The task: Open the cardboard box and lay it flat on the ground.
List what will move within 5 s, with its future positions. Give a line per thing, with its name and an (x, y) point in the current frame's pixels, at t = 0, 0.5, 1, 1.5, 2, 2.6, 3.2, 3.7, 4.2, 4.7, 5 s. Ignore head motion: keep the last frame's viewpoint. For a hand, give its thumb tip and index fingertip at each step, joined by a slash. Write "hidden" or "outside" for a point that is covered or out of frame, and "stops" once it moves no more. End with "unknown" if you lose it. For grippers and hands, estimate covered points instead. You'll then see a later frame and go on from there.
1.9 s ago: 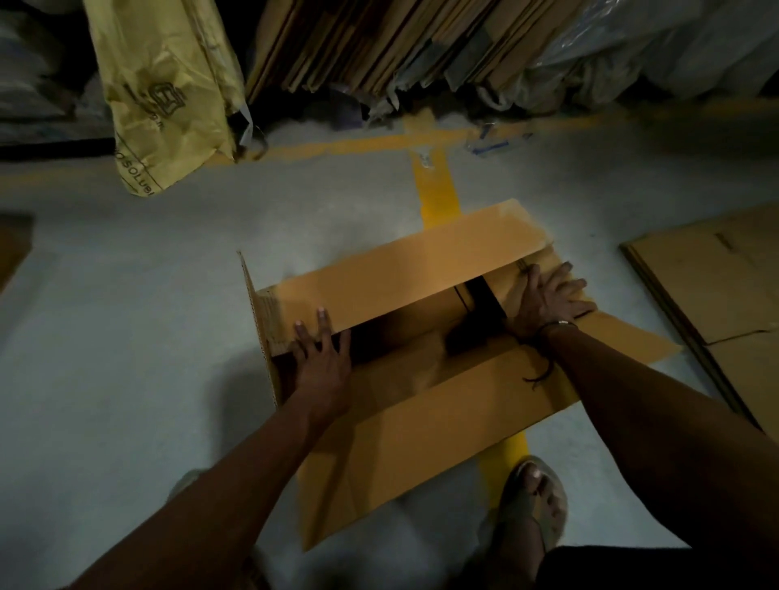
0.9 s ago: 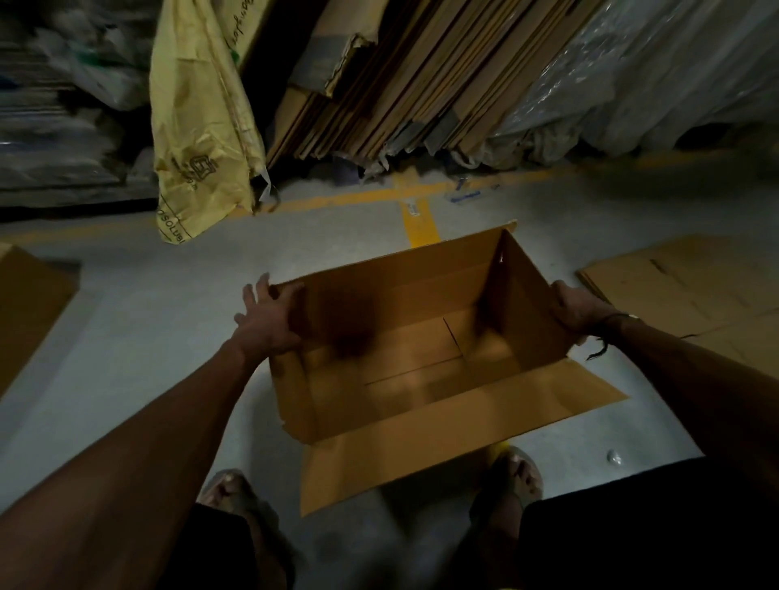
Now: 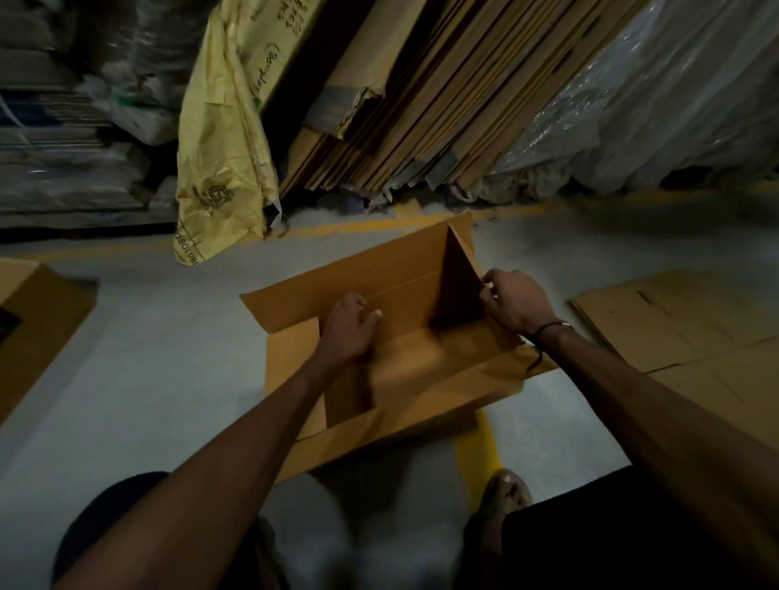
brown Crompton cardboard box: (396, 347) (335, 344) (326, 332) (333, 328) (307, 326) (431, 290) (379, 324) (367, 340) (366, 361) (379, 359) (383, 358)
right hand: (482, 288)/(488, 289) (370, 245)/(389, 222) (370, 244)/(376, 247) (441, 291)/(454, 316) (391, 277)/(398, 285) (491, 219)/(508, 188) (391, 274)/(406, 247) (329, 321)/(348, 290) (366, 346)/(377, 319) (355, 351)/(369, 330) (357, 359)/(370, 332)

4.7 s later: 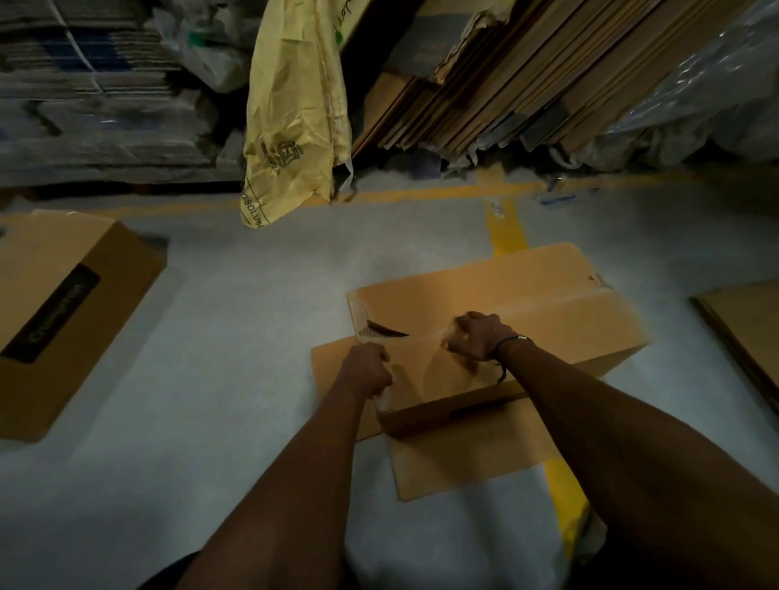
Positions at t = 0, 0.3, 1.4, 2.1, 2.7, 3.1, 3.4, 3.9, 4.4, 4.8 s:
brown Crompton cardboard box: (475, 359) (477, 357) (491, 364) (492, 360) (484, 338) (481, 338) (482, 340) (493, 342) (521, 334) (513, 338)
left hand: (389, 383)/(385, 365) (408, 389)/(379, 343) (423, 346)/(421, 342) (454, 329)/(435, 296) (450, 323)/(407, 262) (430, 334)/(378, 279) (418, 304)/(364, 288) (350, 294)/(358, 303) (329, 291)/(330, 278) (301, 324)/(288, 302)
right hand: (444, 345)/(458, 319) (446, 354)/(458, 322) (541, 354)/(548, 341) (542, 333)/(554, 317) (561, 352)/(575, 291) (565, 327)/(579, 287) (604, 284)/(610, 275) (668, 258)/(662, 284) outside/(753, 265) outside/(750, 265)

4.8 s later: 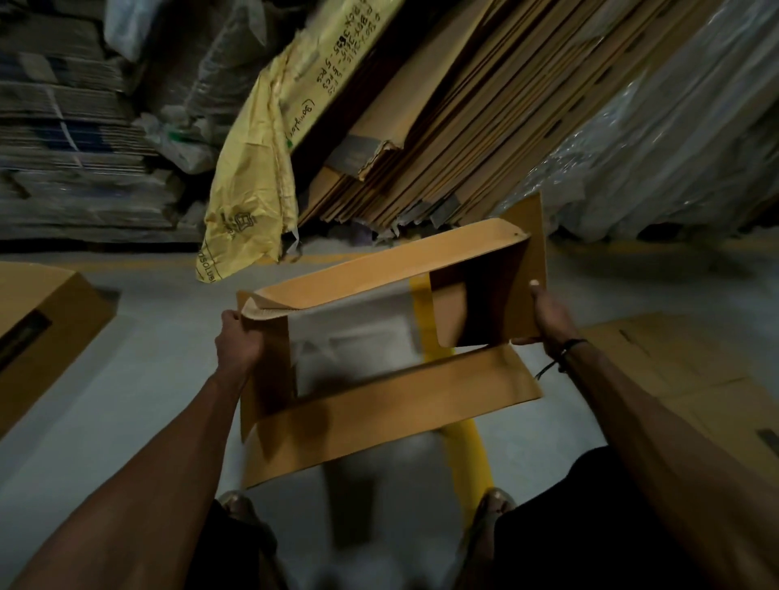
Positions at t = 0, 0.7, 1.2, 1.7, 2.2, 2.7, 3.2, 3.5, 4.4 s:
brown Crompton cardboard box: (396, 341) (318, 325) (297, 338) (314, 340) (434, 331) (420, 349) (418, 344) (428, 362) (405, 339)
left hand: (251, 336)/(243, 323) (399, 275)/(385, 273) (399, 181)/(372, 212) (411, 209)/(377, 184) (390, 230)/(368, 198) (326, 265)/(327, 236) (313, 275)/(303, 249) (305, 300)/(304, 278) (468, 301)/(445, 222)
right hand: (533, 281)/(524, 294) (454, 269)/(444, 275) (439, 276)/(432, 256) (439, 279)/(439, 258) (557, 254)/(534, 276) (551, 268)/(499, 290) (543, 246)/(507, 271) (536, 266)/(531, 279) (491, 251)/(520, 239)

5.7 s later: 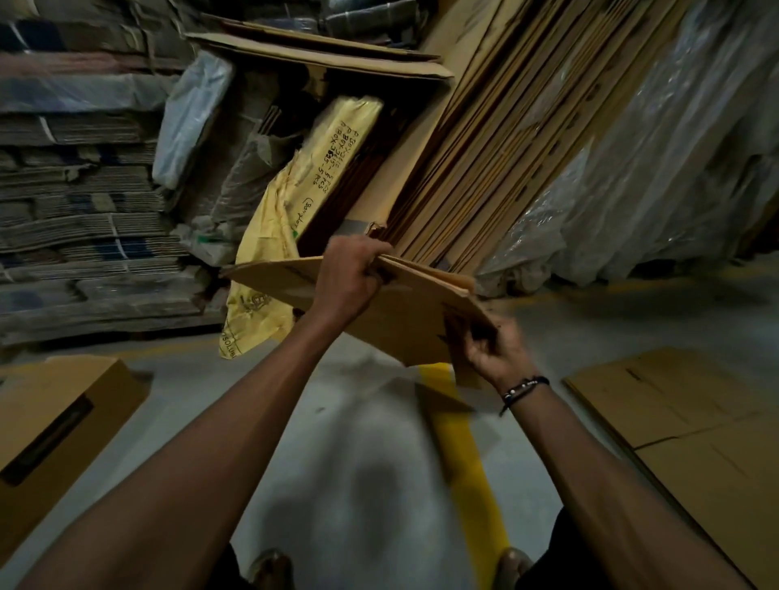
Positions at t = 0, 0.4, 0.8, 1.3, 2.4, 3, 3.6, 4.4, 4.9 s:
brown Crompton cardboard box: (389, 310) (458, 360) (432, 408) (419, 403) (556, 381) outside (763, 506) (749, 509) (764, 484)
left hand: (385, 271)/(396, 254) (402, 353)/(398, 331) (358, 371)/(356, 367) (343, 376)/(338, 368) (490, 326)/(478, 325) (684, 335)/(666, 328) (668, 439)/(669, 438) (646, 472)/(644, 473) (663, 453)/(664, 454)
right hand: (470, 314)/(453, 303) (413, 338)/(411, 333) (379, 373)/(373, 383) (464, 423)/(436, 455) (574, 372)/(576, 368) outside (728, 495)/(731, 491) (724, 550)/(714, 546) (743, 519)/(729, 515)

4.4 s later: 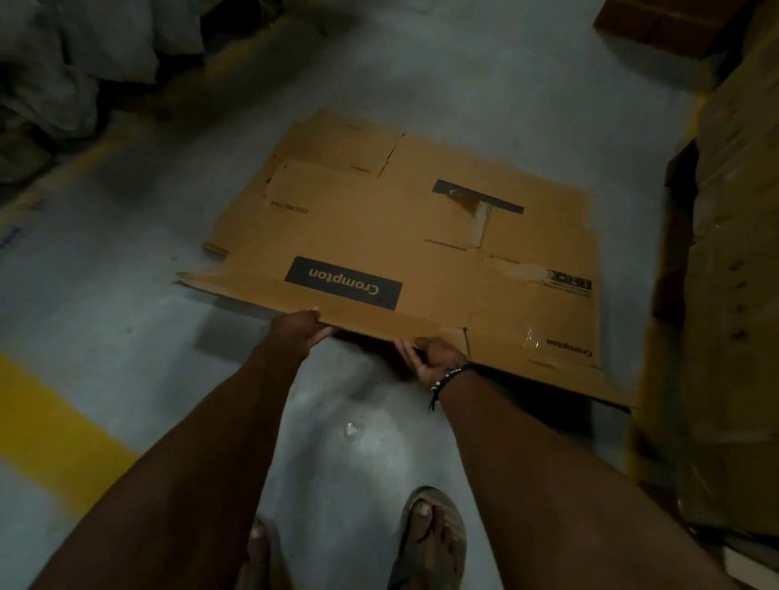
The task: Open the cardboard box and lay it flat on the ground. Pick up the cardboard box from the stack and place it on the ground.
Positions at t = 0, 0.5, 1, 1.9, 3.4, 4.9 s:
brown Crompton cardboard box: (414, 280) (403, 240) (23, 426) stops
left hand: (322, 314)/(324, 314) (322, 281)/(328, 277) (295, 239)/(307, 241) unknown
right hand: (414, 341)/(407, 338) (415, 291)/(407, 292) (375, 239)/(376, 233) unknown

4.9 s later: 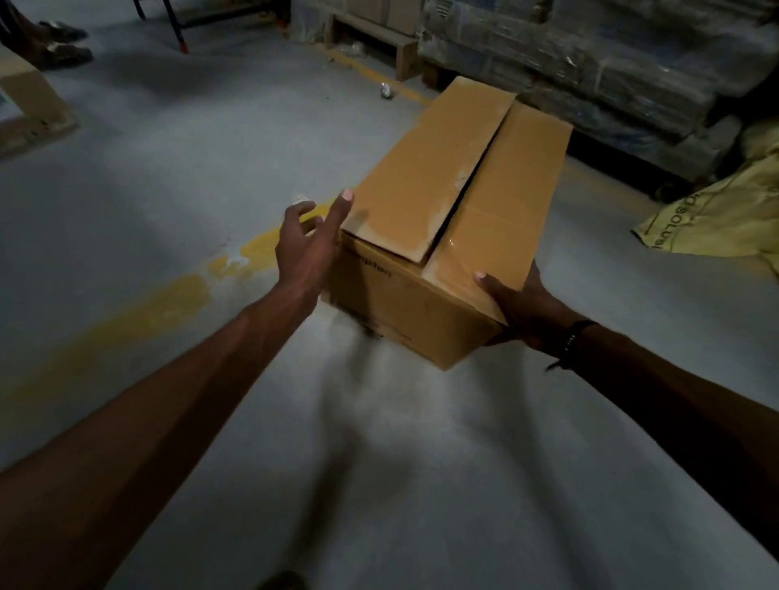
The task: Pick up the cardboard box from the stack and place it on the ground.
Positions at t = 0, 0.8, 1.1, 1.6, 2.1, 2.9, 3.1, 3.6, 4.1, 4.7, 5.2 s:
brown Crompton cardboard box: (450, 225) outside hidden hidden hidden hidden hidden hidden hidden hidden hidden
left hand: (348, 191)/(323, 205) (594, 290)/(537, 251) unknown
right hand: (476, 275)/(514, 253) (754, 444)/(739, 383) unknown

